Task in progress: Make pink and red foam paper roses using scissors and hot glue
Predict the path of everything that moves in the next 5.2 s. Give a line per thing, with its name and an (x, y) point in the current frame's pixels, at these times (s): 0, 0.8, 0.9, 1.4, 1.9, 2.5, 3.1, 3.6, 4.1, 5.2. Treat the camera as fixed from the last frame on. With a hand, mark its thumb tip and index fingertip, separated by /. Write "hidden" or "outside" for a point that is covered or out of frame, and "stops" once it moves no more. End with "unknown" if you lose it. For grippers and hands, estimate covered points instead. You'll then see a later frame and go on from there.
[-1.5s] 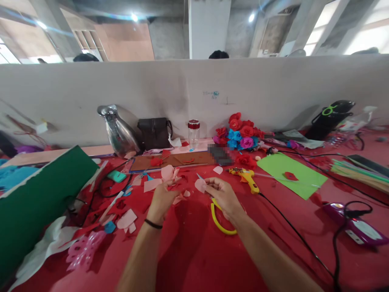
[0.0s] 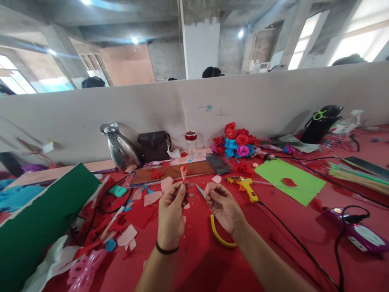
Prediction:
yellow hot glue gun: (244, 185) (244, 185) (244, 185) (244, 185) (244, 185) (244, 185) (246, 183) (224, 195) (225, 196) (218, 209)
pink and red foam rose on a stem: (184, 173) (207, 198) (206, 200) (205, 203) (207, 203) (175, 201) (183, 203) stops
pink foam petal: (210, 189) (211, 215) (213, 217) (208, 215) (207, 211) (209, 207) (197, 210) stops
left hand: (189, 186)/(187, 186) (210, 216)/(205, 209) (209, 219)/(204, 212) (211, 219)/(205, 214) (207, 217)/(207, 216) (199, 205)/(198, 213) (200, 209)/(190, 212) (195, 214)/(191, 215) stops
right hand: (210, 193)/(214, 191) (211, 216)/(216, 217) (213, 219)/(217, 218) (208, 216)/(214, 218) (211, 213)/(214, 212) (220, 217)/(210, 216) (247, 191)/(248, 186) (227, 212)/(226, 202) (221, 206)/(224, 200) (220, 218)/(225, 215)

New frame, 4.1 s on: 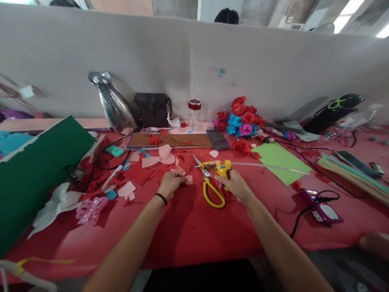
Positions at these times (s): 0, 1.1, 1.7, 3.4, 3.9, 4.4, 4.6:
yellow hot glue gun: (219, 169) (209, 179) (222, 162) (227, 164) stops
pink and red foam rose on a stem: (179, 169) (179, 169) (178, 171) (193, 166) (197, 164) (193, 163) (195, 159)
pink foam petal: (188, 180) (189, 179) (188, 179) (194, 175) (196, 170) (193, 166) (197, 160)
left hand: (186, 181)/(185, 181) (187, 181)/(183, 182) (189, 179)/(183, 181) (193, 177)/(192, 179) (196, 177)/(194, 181) (195, 174)/(193, 175) (194, 166)/(191, 165)
right hand: (214, 176)/(217, 172) (211, 186)/(214, 184) (220, 167)/(222, 169) unknown

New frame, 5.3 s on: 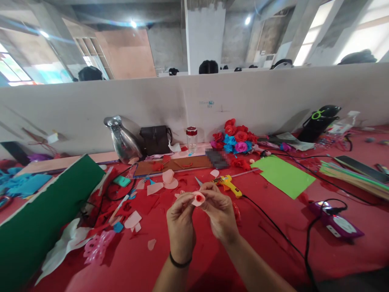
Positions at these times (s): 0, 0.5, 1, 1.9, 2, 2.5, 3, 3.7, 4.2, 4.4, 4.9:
yellow hot glue gun: (228, 182) (228, 182) (228, 182) (228, 182) (228, 182) (228, 182) (228, 182) (227, 177) (230, 176) (224, 186) (221, 192)
pink and red foam rose on a stem: (198, 199) (204, 197) (205, 194) (167, 187) (158, 186) (156, 195) (174, 187) (191, 189) stops
pink foam petal: (198, 201) (203, 199) (204, 195) hidden hidden hidden hidden hidden hidden hidden hidden
left hand: (197, 201)/(195, 199) (202, 200)/(201, 199) (201, 202)/(199, 199) (173, 202)/(166, 197) (165, 203)/(159, 199) (159, 213)/(156, 208) (177, 206)/(175, 201) (193, 203)/(190, 202) (190, 195)/(190, 199) stops
right hand: (197, 202)/(198, 194) (201, 202)/(200, 199) (202, 202)/(201, 191) (213, 211)/(216, 225) (213, 215)/(214, 226) (181, 209)/(181, 207) (193, 208)/(191, 206) (231, 188)/(230, 184) (228, 184)/(229, 183) (223, 197)/(224, 191) (220, 200)/(220, 192)

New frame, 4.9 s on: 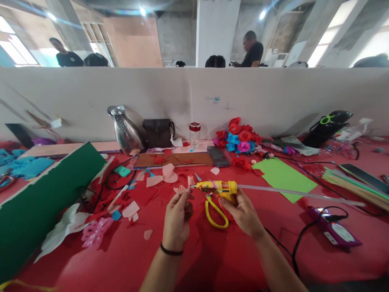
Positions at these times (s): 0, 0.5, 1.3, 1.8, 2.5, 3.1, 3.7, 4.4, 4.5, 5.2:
yellow hot glue gun: (221, 189) (221, 188) (217, 190) (217, 191) (213, 187) (237, 184) stops
pink and red foam rose on a stem: (191, 182) (189, 183) (187, 182) (185, 182) (183, 183) (159, 195) (156, 197) (184, 193) stops
left hand: (192, 189)/(191, 194) (189, 190)/(189, 192) (187, 190)/(186, 194) (185, 189)/(184, 195) (183, 189)/(182, 195) (162, 206)/(158, 207) (158, 210)/(155, 210) (186, 205)/(183, 205) (186, 205)/(183, 205) (189, 205)/(185, 205)
right hand: (219, 198)/(219, 190) (220, 196)/(220, 189) (216, 198)/(215, 193) (216, 199)/(215, 193) (214, 194)/(213, 189) (215, 193)/(213, 191) (182, 198)/(179, 198) (189, 192)/(190, 193) stops

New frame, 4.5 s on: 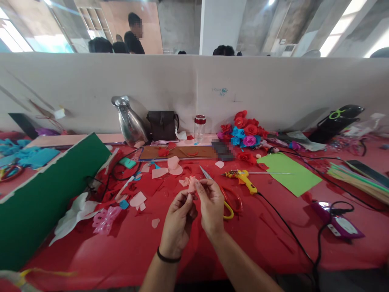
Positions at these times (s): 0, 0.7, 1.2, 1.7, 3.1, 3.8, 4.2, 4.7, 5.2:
pink and red foam rose on a stem: (192, 184) (194, 185) (193, 186) (194, 187) (207, 184) (204, 183) (203, 184) stops
left hand: (195, 195)/(191, 195) (198, 195)/(193, 195) (196, 195)/(193, 200) (198, 195)/(196, 197) (206, 189)/(202, 190) (206, 193)/(205, 187) (202, 197)/(204, 192) (204, 195)/(204, 190) (203, 195)/(202, 191)
right hand: (198, 184)/(199, 184) (199, 185)/(199, 186) (200, 189)/(202, 185) (201, 195)/(203, 194) (210, 193)/(207, 189) (207, 195)/(205, 190) (207, 197)/(206, 192) (206, 197)/(207, 192) (214, 201)/(214, 195)

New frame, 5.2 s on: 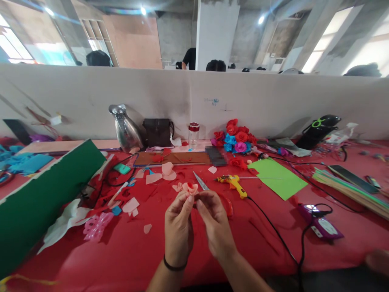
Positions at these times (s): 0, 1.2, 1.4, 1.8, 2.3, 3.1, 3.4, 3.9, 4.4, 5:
yellow hot glue gun: (233, 182) (233, 182) (233, 182) (233, 182) (233, 182) (234, 174) (223, 170) (225, 172) (216, 177) (215, 177)
pink and red foam rose on a stem: (190, 189) (192, 180) (196, 180) (195, 181) (188, 181) (189, 180) (185, 179) (189, 179) (196, 182) (198, 182)
left hand: (192, 198)/(192, 195) (196, 190)/(192, 188) (198, 189)/(195, 186) (197, 191)/(196, 188) (190, 189)/(185, 189) (187, 187)/(185, 184) (185, 187)/(183, 184) (187, 188)/(186, 185) (196, 191)/(193, 189) (198, 192)/(195, 188)
right hand: (201, 204)/(203, 199) (199, 197)/(198, 187) (200, 193)/(200, 184) (199, 190)/(199, 187) (227, 189)/(226, 186) (236, 178)/(236, 178) (222, 174)/(224, 174) (216, 175)/(216, 179) (205, 183)/(208, 185) (202, 185)/(206, 183)

